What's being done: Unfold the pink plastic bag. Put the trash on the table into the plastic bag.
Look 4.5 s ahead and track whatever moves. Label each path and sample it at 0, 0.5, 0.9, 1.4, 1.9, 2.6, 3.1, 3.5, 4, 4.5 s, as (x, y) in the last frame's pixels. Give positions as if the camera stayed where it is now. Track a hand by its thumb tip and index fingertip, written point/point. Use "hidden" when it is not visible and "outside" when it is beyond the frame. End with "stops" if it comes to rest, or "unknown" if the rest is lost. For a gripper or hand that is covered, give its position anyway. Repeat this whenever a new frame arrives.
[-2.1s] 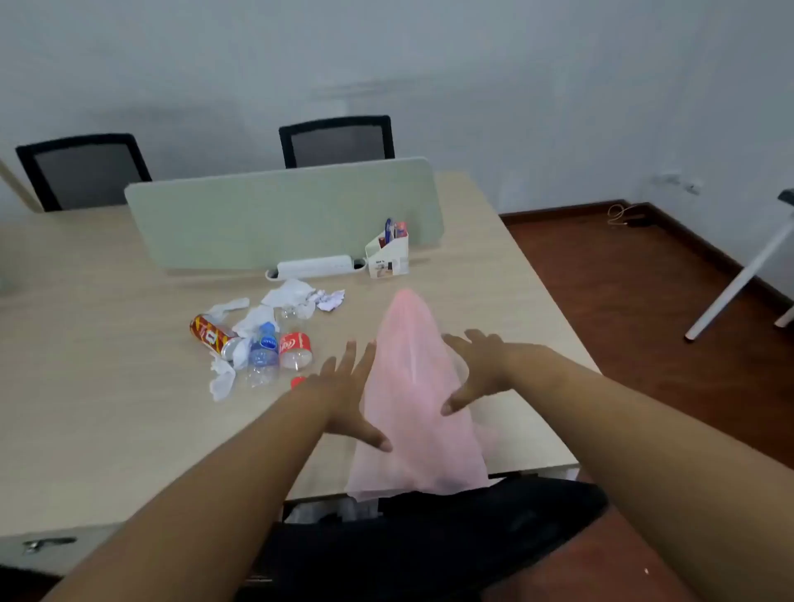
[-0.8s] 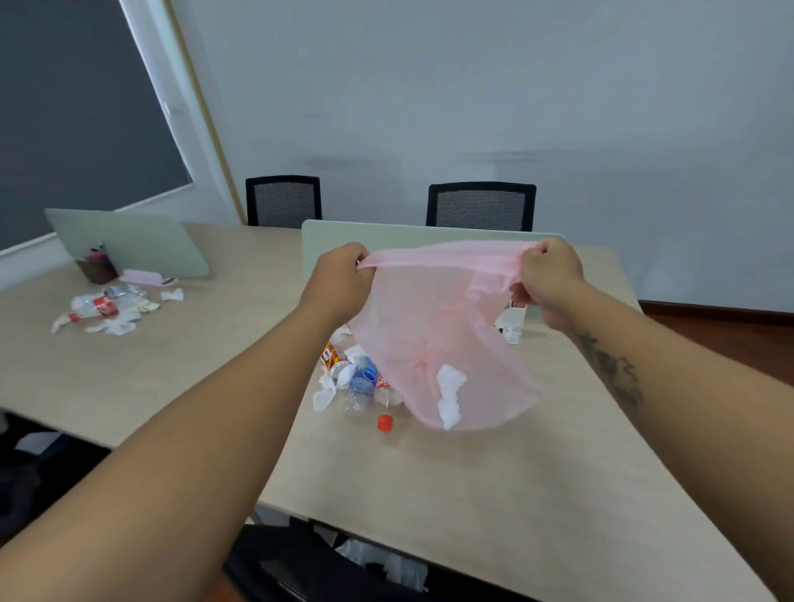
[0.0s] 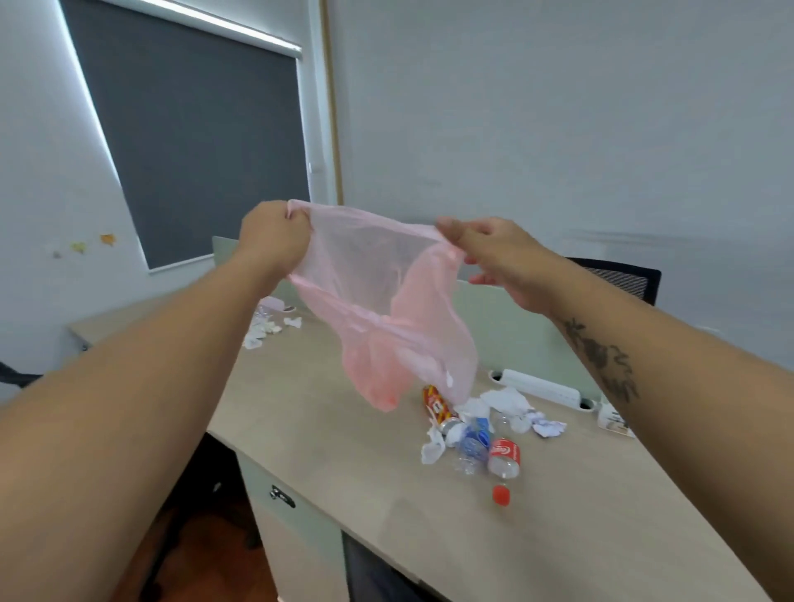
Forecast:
pink plastic bag: (387, 304) (190, 373) (232, 354) (262, 288) (282, 314) (288, 338) (322, 304) (328, 351) (335, 348) (356, 354)
left hand: (293, 207)/(305, 228) (158, 308)/(140, 302) (118, 301)/(116, 315) (191, 258)/(202, 272) (237, 268)/(244, 277) (255, 309)/(258, 312) (268, 263)/(274, 276) (302, 295)/(297, 308) (333, 304)/(322, 315) (348, 314)/(338, 325)
right hand: (435, 221)/(451, 240) (320, 312)/(306, 316) (330, 322)/(324, 309) (323, 264)/(324, 288) (345, 312)/(359, 320) (351, 295)/(346, 300) (397, 307)/(395, 307) (388, 347)/(400, 348) (386, 383)/(409, 389) (421, 409)/(448, 401)

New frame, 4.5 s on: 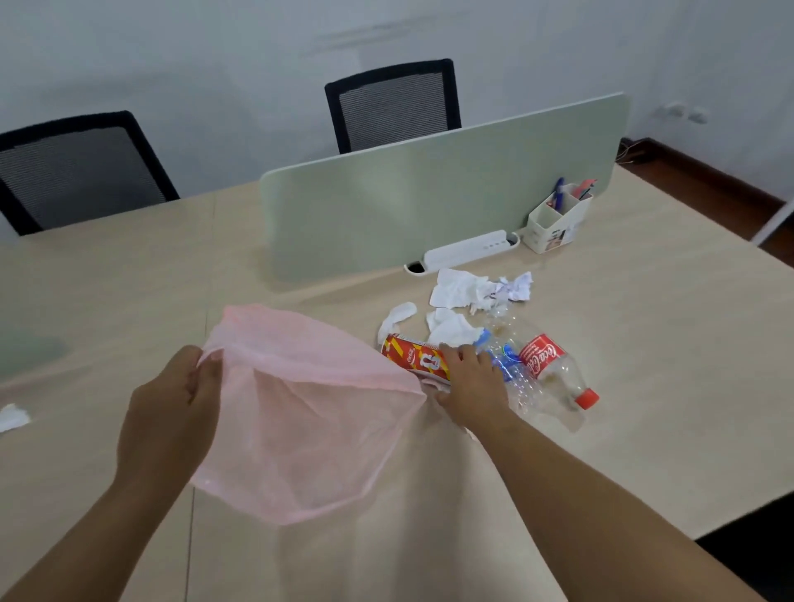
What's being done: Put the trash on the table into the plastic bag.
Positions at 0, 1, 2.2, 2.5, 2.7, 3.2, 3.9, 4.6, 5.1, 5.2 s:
pink plastic bag: (304, 410) (274, 408) (284, 424) (262, 442) (272, 447) (310, 412) (263, 430) (274, 424) (296, 395) (294, 390)
red and yellow drink can: (416, 357) (327, 449) (253, 401) (253, 401) (253, 401) hidden hidden hidden hidden hidden
long white tissue: (464, 408) (464, 408) (387, 474) (315, 390) stops
blue-label water bottle: (510, 366) (510, 366) (510, 366) (510, 366) (510, 366) (494, 350) (393, 416) (289, 409) stops
crumpled white tissue: hidden (467, 378) (467, 378) (467, 378) (467, 378) (468, 367) (356, 439) (300, 439) stops
bunch of white tissue scraps: (450, 328) (450, 328) (450, 328) (450, 328) (450, 328) (450, 328) (450, 328) (450, 328) (417, 324) (396, 330)
left hand: (209, 353)/(209, 391) (182, 298)/(184, 335) (207, 319)/(204, 356) (191, 335)/(184, 371) (204, 345)/(203, 379) (258, 336)/(253, 371) (214, 323)/(206, 362) (207, 339)/(204, 372) (233, 315)/(226, 346) (236, 309)/(229, 340)
right hand: (427, 383)/(445, 344) (336, 480)/(356, 466) (365, 459)/(367, 461) (301, 457)/(319, 420) (427, 427)/(432, 420) (464, 387)/(477, 349) (369, 454)/(353, 448) (425, 403)/(428, 379) (429, 339)/(429, 329) (402, 329)/(395, 304)

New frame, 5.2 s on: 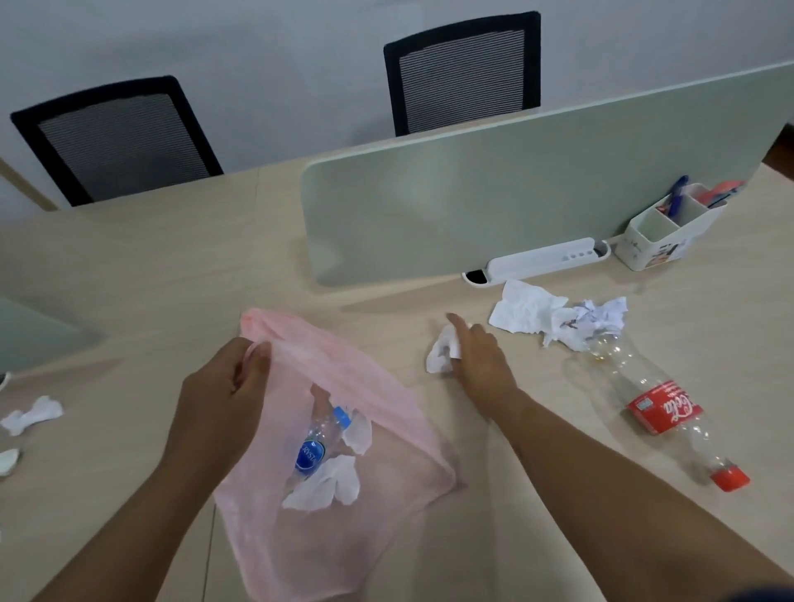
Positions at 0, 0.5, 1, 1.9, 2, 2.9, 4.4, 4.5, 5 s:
pink plastic bag: (325, 453) (312, 476) (280, 535) (360, 448) (364, 446) (386, 416) (232, 456) (190, 485) (212, 367)
blue-label water bottle: (314, 451) (314, 451) (314, 451) (314, 451) (314, 451) (314, 451) (317, 431) (316, 434) (402, 441)
bunch of white tissue scraps: (447, 349) (398, 386) (328, 379) (328, 379) (328, 379) (328, 379) hidden hidden hidden
clear Coca-Cola bottle: (663, 407) (663, 407) (663, 407) (574, 494) (519, 510) (387, 338) (179, 449) (170, 454) hidden
crumpled white paper bunch: (557, 317) (557, 317) (557, 317) (557, 317) (557, 317) (552, 307) (191, 494) (186, 498) hidden
left hand: (261, 345)/(252, 382) (260, 331)/(247, 372) (238, 393)/(225, 433) (321, 293)/(323, 324) (315, 293)/(316, 325) (367, 297)/(377, 319) (77, 340)/(120, 350) (66, 338)/(112, 350) outside
right hand: (457, 357)/(451, 324) (389, 434)/(396, 425) (358, 518)/(367, 489) (604, 547)/(559, 490) (544, 557)/(505, 499) (516, 331)/(548, 282) (351, 480)/(383, 470) (366, 475)/(413, 438) (560, 221)/(537, 240)

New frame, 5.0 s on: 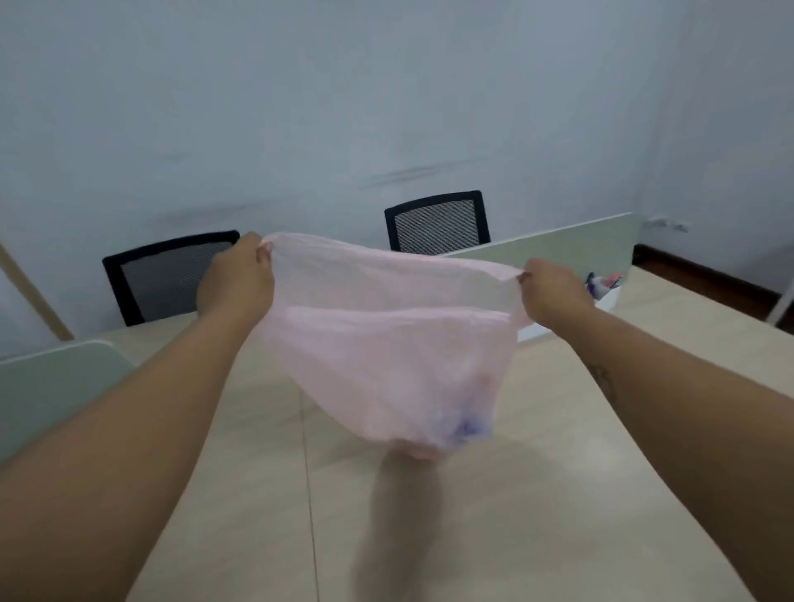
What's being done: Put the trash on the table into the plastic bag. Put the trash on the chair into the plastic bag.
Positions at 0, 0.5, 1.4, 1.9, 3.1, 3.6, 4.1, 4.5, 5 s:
pink plastic bag: (391, 348) (584, 397) (695, 542) (695, 546) hidden hidden (766, 574) (724, 535) (738, 521)
blue-label water bottle: (469, 428) (593, 493) hidden hidden (714, 590) stops
wad of white tissues: hidden hidden hidden outside outside outside outside outside (668, 526)
left hand: (265, 238)/(259, 266) (486, 249)/(471, 268) (720, 369)/(687, 374) (755, 397)/(718, 399) unknown
right hand: (541, 269)/(533, 279) (762, 334)/(737, 337) outside outside outside unknown

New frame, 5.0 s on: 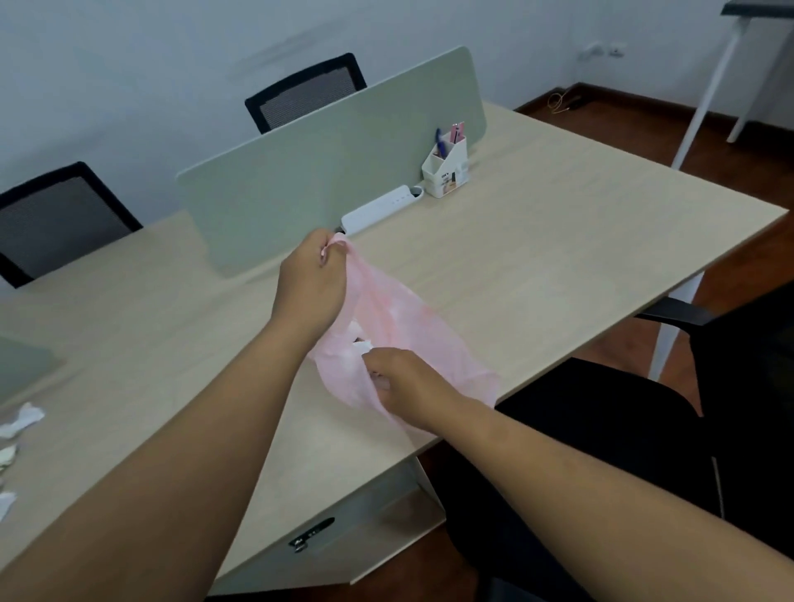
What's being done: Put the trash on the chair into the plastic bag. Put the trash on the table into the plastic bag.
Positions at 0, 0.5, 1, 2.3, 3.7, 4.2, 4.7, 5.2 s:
pink plastic bag: (395, 335) (412, 362) (406, 361) (404, 354) (421, 371) (411, 380) (412, 377) (407, 376)
black mesh office chair: (695, 453) (695, 453) (695, 453) (695, 453) outside (762, 485) (757, 478) (718, 456)
wad of white tissues: (363, 351) (411, 400) (411, 400) (411, 400) (411, 400) hidden hidden hidden
small white tissue scrap: hidden hidden (668, 560) (376, 359) hidden hidden hidden hidden
left hand: (334, 241)/(336, 263) (383, 273)/(382, 290) (444, 344)/(440, 352) (356, 292)/(352, 311) (421, 257)/(416, 258) (383, 266)/(378, 279) (374, 263)/(369, 278) (411, 257)/(407, 263)
right hand: (373, 380)/(375, 389) (487, 367)/(488, 352) (628, 574)/(648, 520) (379, 376)/(371, 355) outside outside outside outside

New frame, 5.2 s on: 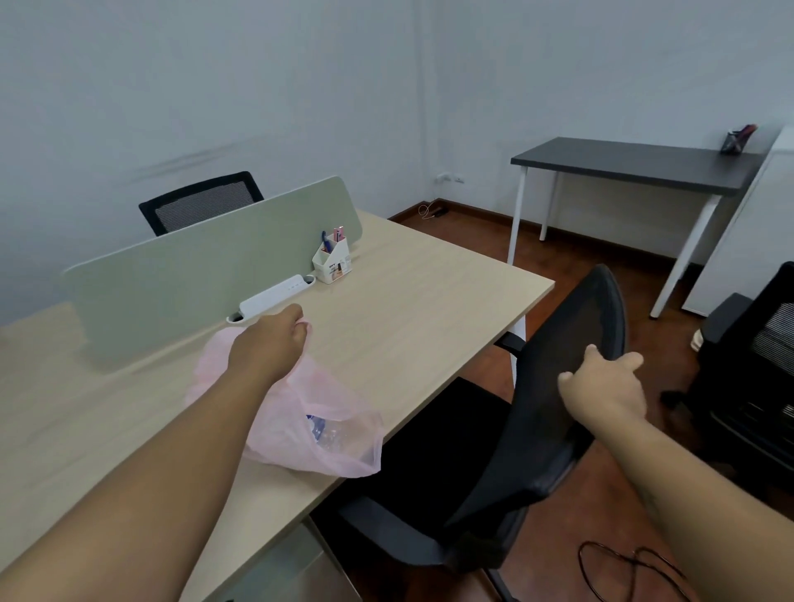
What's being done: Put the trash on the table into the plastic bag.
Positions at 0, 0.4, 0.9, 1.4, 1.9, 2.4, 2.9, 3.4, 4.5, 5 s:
pink plastic bag: (298, 416) (300, 410) (270, 378) (192, 391) outside outside outside outside outside outside
blue-label water bottle: (325, 431) (313, 431) (295, 431) (276, 432) hidden hidden hidden hidden outside hidden
black mesh office chair: (515, 434) (471, 429) (460, 415) hidden hidden hidden hidden hidden hidden hidden
left hand: (296, 320)/(294, 326) (274, 309)/(269, 316) (197, 276)/(195, 295) outside/(3, 332) outside outside outside outside outside outside
right hand: (574, 371)/(598, 345) (499, 357)/(519, 341) (377, 356)/(388, 336) (280, 345)/(314, 317) outside outside outside outside outside outside

